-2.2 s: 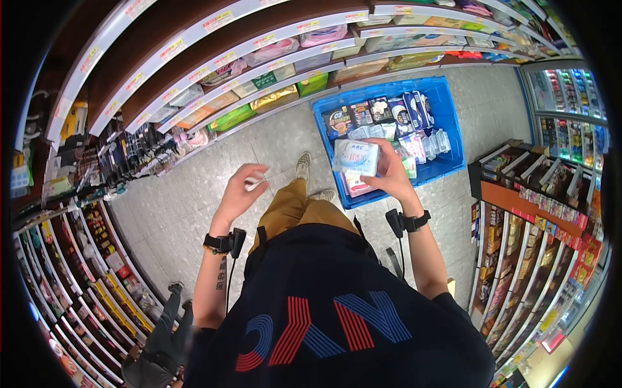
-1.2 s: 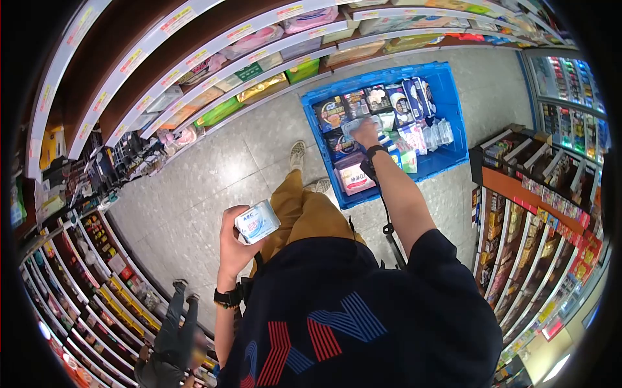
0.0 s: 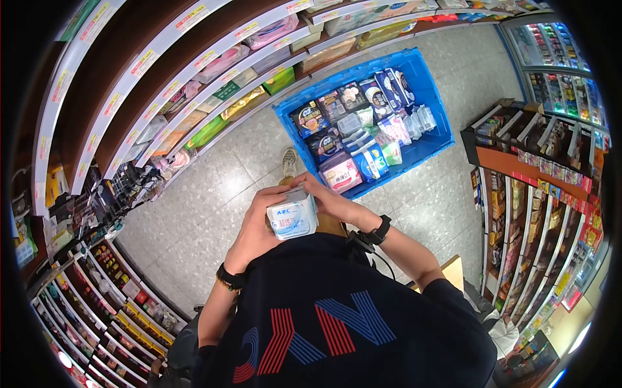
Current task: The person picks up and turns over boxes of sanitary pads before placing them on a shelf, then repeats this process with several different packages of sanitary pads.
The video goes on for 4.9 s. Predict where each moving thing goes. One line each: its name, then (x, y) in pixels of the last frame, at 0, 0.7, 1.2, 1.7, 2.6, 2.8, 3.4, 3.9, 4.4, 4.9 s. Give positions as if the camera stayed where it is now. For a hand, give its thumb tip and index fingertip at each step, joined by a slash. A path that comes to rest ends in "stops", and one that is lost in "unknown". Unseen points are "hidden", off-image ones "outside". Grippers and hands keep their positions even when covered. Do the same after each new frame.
white and blue ABC sanitary pad pack: (291, 219) (261, 213) (250, 236) (259, 246) (219, 294) (174, 292) (149, 292) (135, 278) (126, 262) (120, 262)
white and blue ABC sanitary pad pack: (297, 197) (280, 192) (263, 210) (273, 226) (226, 283) (177, 285) (152, 276) (133, 268) (124, 250) (115, 247)
white and blue ABC sanitary pad packs: (350, 125) (350, 125) (348, 128) (340, 127) (239, 272) (164, 280) (137, 281) (104, 257) (111, 233) (106, 205)
left hand: (299, 229)/(286, 196) (280, 219)/(257, 189) (266, 239)/(241, 215) (273, 248)/(248, 226) (231, 293)/(205, 282) (190, 295)/(161, 282) (158, 294)/(136, 278) (147, 280)/(121, 267) (139, 268)/(111, 249) (132, 267)/(103, 245)
right hand: (305, 183)/(293, 188) (343, 123)/(352, 119) (341, 132)/(358, 123) (343, 141)/(349, 114) (252, 258)/(235, 231) (175, 275)/(165, 244) (149, 289)/(133, 244) (115, 258)/(104, 216) (117, 230)/(113, 187) (115, 210)/(124, 179)

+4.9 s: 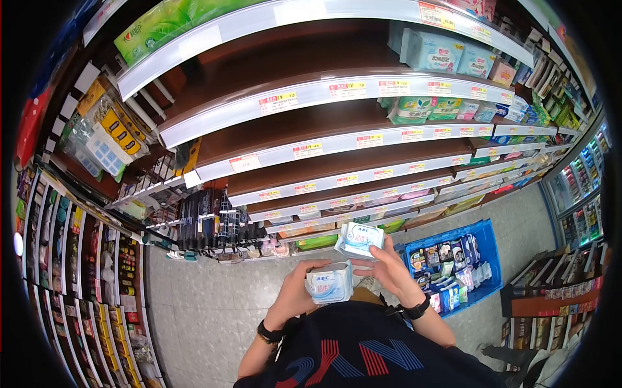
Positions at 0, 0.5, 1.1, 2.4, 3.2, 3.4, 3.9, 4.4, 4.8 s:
white and blue ABC sanitary pad pack: (328, 285) (337, 277) (337, 276) (336, 273) (371, 284) hidden hidden hidden hidden
white and blue ABC sanitary pad packs: (361, 240) (357, 234) (356, 233) (356, 235) (379, 225) (380, 225) (383, 226) (250, 299) (266, 297)
left hand: (335, 294)/(324, 263) (337, 288)/(329, 257) (337, 285)/(329, 256) (341, 292)/(334, 258) (359, 293)/(381, 271) (393, 293)/(413, 280) (383, 288)/(401, 280) (385, 274)/(401, 259) (390, 264)/(395, 243)
right hand: (374, 246)/(370, 234) (368, 244)/(351, 239) (369, 242)/(352, 236) (366, 247)/(363, 232) (400, 248)/(379, 239) (418, 249)/(400, 238) (394, 253)/(393, 204) (275, 317)/(248, 287) (294, 322)/(261, 300)

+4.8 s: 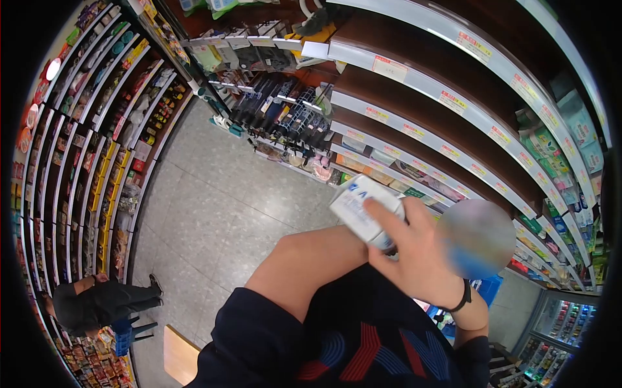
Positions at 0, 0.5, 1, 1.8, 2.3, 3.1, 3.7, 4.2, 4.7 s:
white and blue ABC sanitary pad pack: hidden (409, 212) (50, 186) hidden hidden hidden hidden (218, 168) (344, 205)
white and blue ABC sanitary pad packs: (369, 210) (459, 198) (495, 227) (469, 214) (441, 210) (403, 209) (481, 163) hidden hidden
left hand: (441, 251)/(459, 235) (441, 238)/(447, 220) (74, 154)/(79, 71) unknown
right hand: (377, 255)/(366, 211) (459, 228)/(475, 189) (493, 240)/(506, 223) (469, 228)/(482, 210) (444, 241)/(458, 182) (408, 257)/(423, 178) (468, 217)/(469, 160) unknown

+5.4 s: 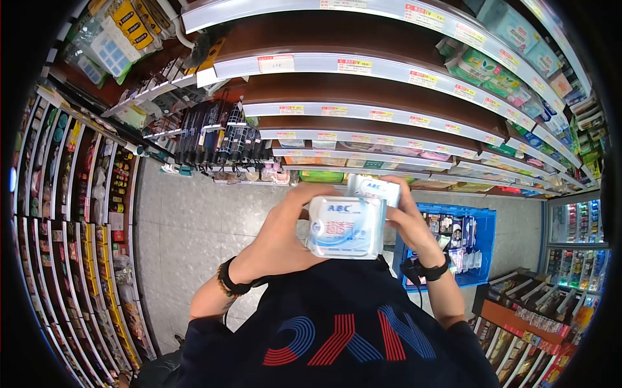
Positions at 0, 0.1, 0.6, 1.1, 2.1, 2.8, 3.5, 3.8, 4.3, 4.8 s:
white and blue ABC sanitary pad pack: (345, 228) (355, 232) (357, 233) (356, 232) (355, 225) (350, 226) (350, 227) (350, 228) (357, 235) (364, 242)
white and blue ABC sanitary pad packs: (375, 189) (367, 189) (368, 201) (368, 202) (364, 198) (362, 198) (363, 199) (365, 201) (368, 205) (375, 210)
left hand: (339, 248)/(331, 189) (346, 249)/(344, 194) (351, 244)/(352, 198) (353, 245)/(351, 198) (351, 244)/(346, 191) stops
right hand: (382, 207)/(384, 178) (375, 210)/(376, 181) (383, 211)/(368, 192) (385, 214)/(367, 194) (383, 216)/(362, 192) stops

